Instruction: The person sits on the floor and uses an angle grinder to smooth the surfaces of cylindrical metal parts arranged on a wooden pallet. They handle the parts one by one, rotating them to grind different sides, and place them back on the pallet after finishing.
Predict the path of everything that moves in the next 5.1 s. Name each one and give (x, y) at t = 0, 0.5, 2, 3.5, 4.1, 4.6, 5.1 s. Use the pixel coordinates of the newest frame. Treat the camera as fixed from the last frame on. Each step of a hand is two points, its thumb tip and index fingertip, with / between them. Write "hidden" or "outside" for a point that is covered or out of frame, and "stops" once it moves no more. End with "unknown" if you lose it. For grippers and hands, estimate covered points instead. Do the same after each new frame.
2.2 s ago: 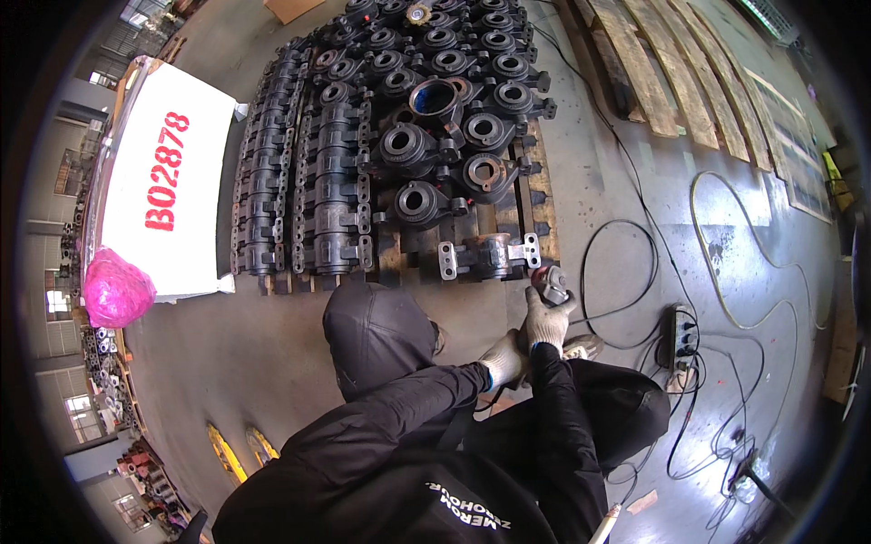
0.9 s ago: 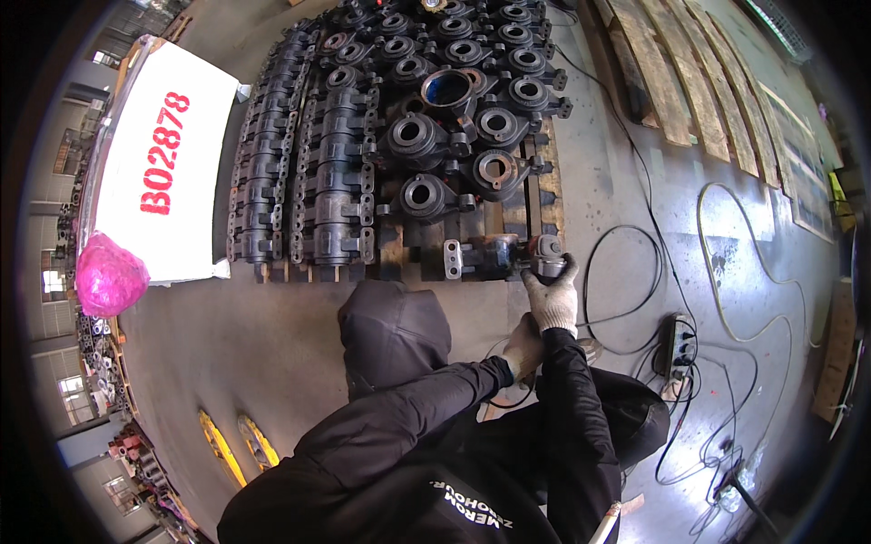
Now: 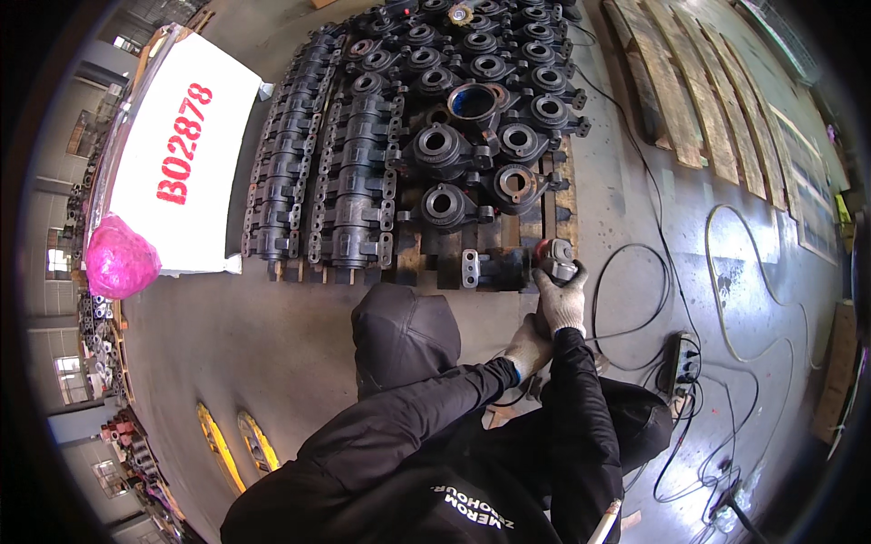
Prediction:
angle grinder with red brush: (559, 269) (552, 264) (538, 261) (512, 259) (509, 260) (509, 269) (516, 273)
left hand: (559, 340)/(548, 326) (554, 333)/(545, 320) (568, 323)/(562, 312) (545, 316)/(531, 312) (544, 321)/(528, 315) (544, 330)/(529, 325) (542, 337)/(532, 332)
right hand: (539, 274)/(575, 262) (527, 269)/(566, 256) (516, 273)/(553, 243) (488, 271)/(523, 239) (484, 270)/(517, 243) (479, 285)/(514, 248) (487, 287)/(529, 259)

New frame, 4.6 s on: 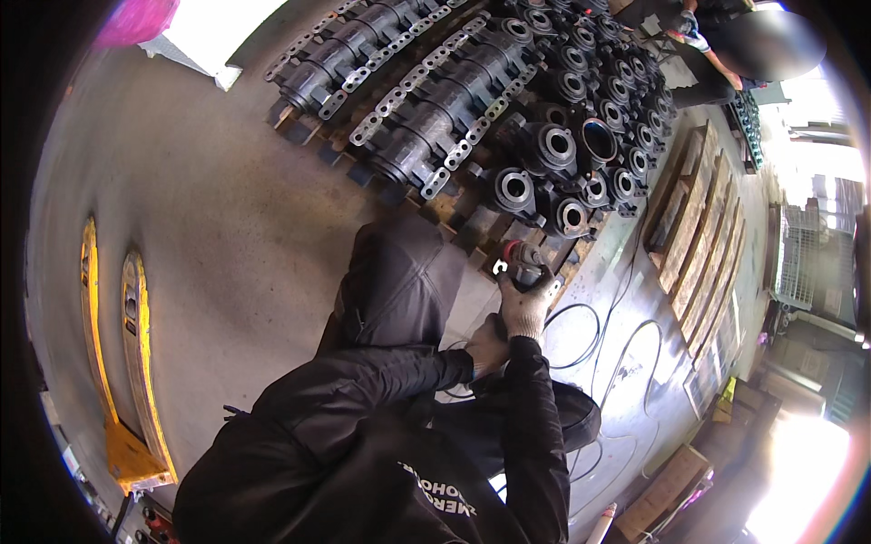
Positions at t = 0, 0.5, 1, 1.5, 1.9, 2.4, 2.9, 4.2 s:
angle grinder with red brush: (525, 275) (529, 282) (534, 273) (516, 303) (512, 298) (528, 314) stops
left hand: (522, 338)/(502, 324) (518, 343)/(504, 331) (523, 335)/(506, 321) (495, 372)/(502, 360) (496, 370)/(497, 341) (491, 373)/(492, 353) (482, 371)/(478, 353) (480, 363)/(480, 342)
right hand: (502, 274)/(544, 263) (507, 281)/(545, 278) (514, 269)/(550, 265) (494, 304)/(533, 299) (493, 299)/(535, 296) (511, 308)/(547, 314) (509, 315)/(534, 324) (524, 308)/(542, 321)

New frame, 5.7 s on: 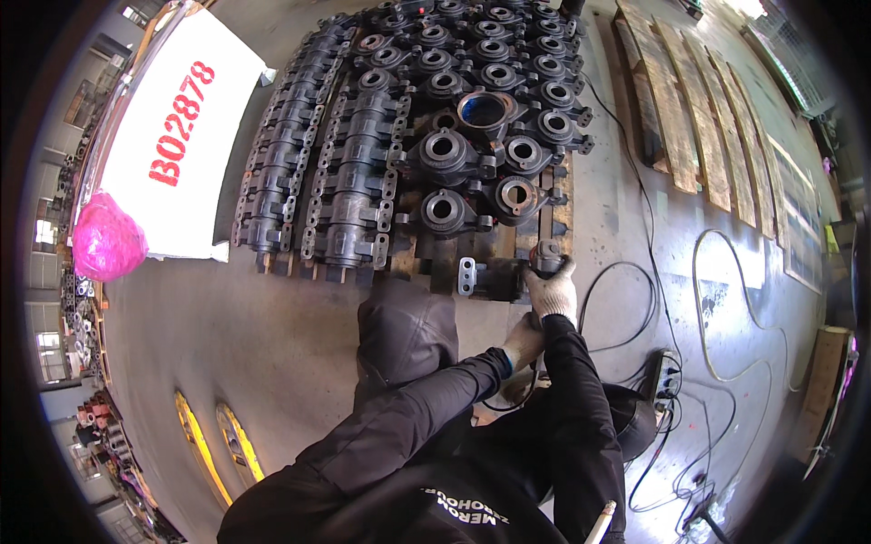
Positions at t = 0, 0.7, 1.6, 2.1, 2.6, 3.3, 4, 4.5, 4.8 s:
angle grinder with red brush: (547, 268) (596, 278) (663, 368) (663, 369) (661, 368) (661, 371) (663, 378) stops
cigarette: (602, 524) (602, 524) (602, 524) (580, 531) (509, 426) (257, 374) (540, 522) (558, 522) (531, 532)
left hand: (552, 332)/(547, 323) (565, 365)/(557, 321) outside outside (514, 490)/(522, 489) (272, 385)/(265, 377) outside/(592, 536) outside (534, 368)/(543, 332)
right hand: (528, 271)/(565, 258) (569, 287)/(619, 266) (689, 351)/(691, 347) (686, 351)/(688, 346) (689, 351)/(687, 343) (696, 348)/(689, 341) (698, 352)/(688, 346) stops

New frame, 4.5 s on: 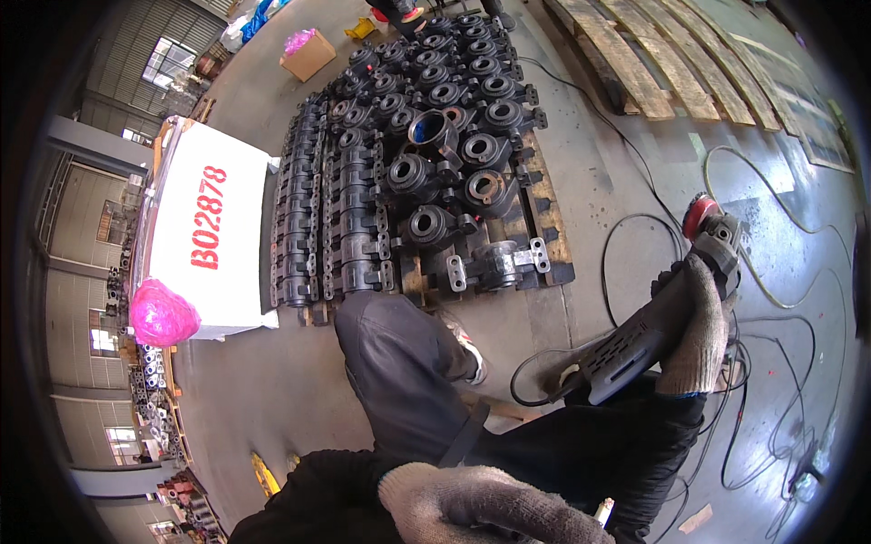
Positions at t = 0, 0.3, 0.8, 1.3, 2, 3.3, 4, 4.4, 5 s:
angle grinder with red brush: (671, 303) (678, 307) (688, 311) (683, 301) (683, 297) (665, 260) (665, 253) (656, 236) (650, 230)
cigarette: (602, 515) outside stops
left hand: outside/(572, 537) (506, 329)/(509, 292) (523, 284)/(528, 251) (528, 277)/(528, 240) (531, 249)/(525, 242) (517, 247)/(512, 235) (517, 241)/(510, 233) (520, 236)/(510, 233) (496, 227)/(500, 213)
right hand: (694, 260)/(695, 265) (699, 263)/(699, 266) (710, 268)/(704, 273) (697, 258)/(697, 268) (701, 258)/(692, 268) (652, 241)/(695, 247) (649, 235)/(694, 238) (647, 230)/(691, 230) (640, 223)/(686, 221)

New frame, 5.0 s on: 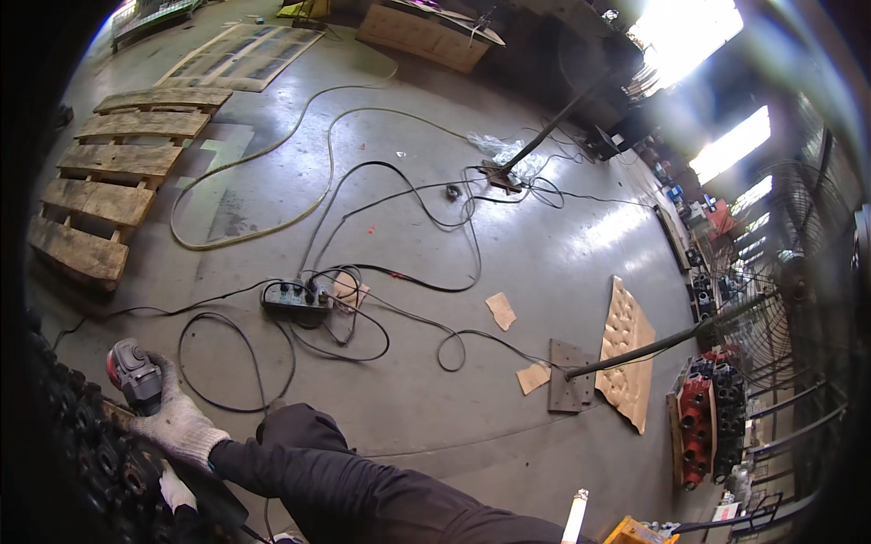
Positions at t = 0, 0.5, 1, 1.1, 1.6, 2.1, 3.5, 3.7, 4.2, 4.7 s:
angle grinder with red brush: (147, 403) (146, 403) (171, 394) (172, 415) (164, 414) hidden (177, 422) (196, 421) (198, 401) (197, 398)
cigarette: (576, 518) (576, 518) (576, 518) (576, 518) (576, 518) (576, 518) (576, 518) (576, 518) (576, 518) (432, 485)
left hand: (175, 475)/(165, 465) (164, 478)/(156, 466) outside outside (356, 389)/(332, 281) (391, 229)/(358, 132) (212, 530)/(199, 501) (197, 537)/(191, 519) outside outside
right hand: (136, 418)/(152, 352) (134, 418)/(149, 353) (144, 411)/(166, 350) (141, 416)/(164, 355) (146, 422)/(167, 359) (161, 446)/(171, 387) (149, 416)/(164, 357) (155, 392)/(169, 350) (154, 371)/(178, 326) (155, 377)/(182, 331)

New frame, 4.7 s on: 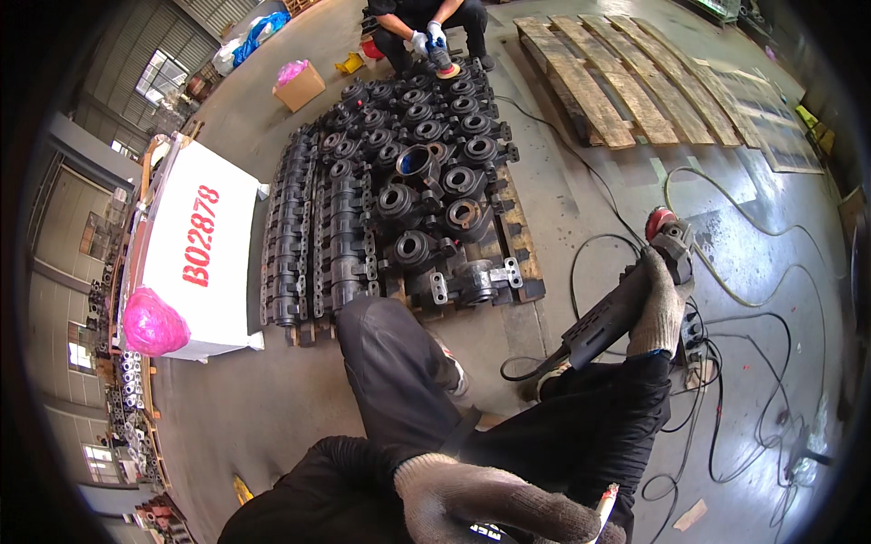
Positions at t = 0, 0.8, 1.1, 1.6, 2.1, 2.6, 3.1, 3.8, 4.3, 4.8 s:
angle grinder with red brush: (634, 290) (619, 286) (615, 285) (616, 293) (629, 295) (634, 300) (627, 291) (619, 288) stops
cigarette: (603, 513) (486, 322) (514, 336) (545, 516) (509, 514) (466, 510) stops
left hand: outside/(574, 525) (483, 345)/(483, 313) (512, 389)/(523, 321) (531, 535)/(595, 522) (471, 540)/(496, 526) (460, 320)/(460, 306) (472, 315)/(466, 265) (468, 303)/(463, 257) (462, 301)/(448, 255) (464, 299)/(446, 253)
right hand: (648, 248)/(673, 256) (634, 249)/(664, 254) (632, 248)/(663, 254) (644, 250)/(667, 253) (644, 252)/(664, 250) (655, 248)/(666, 257) (644, 242)/(664, 257) (638, 238)/(663, 252) stops

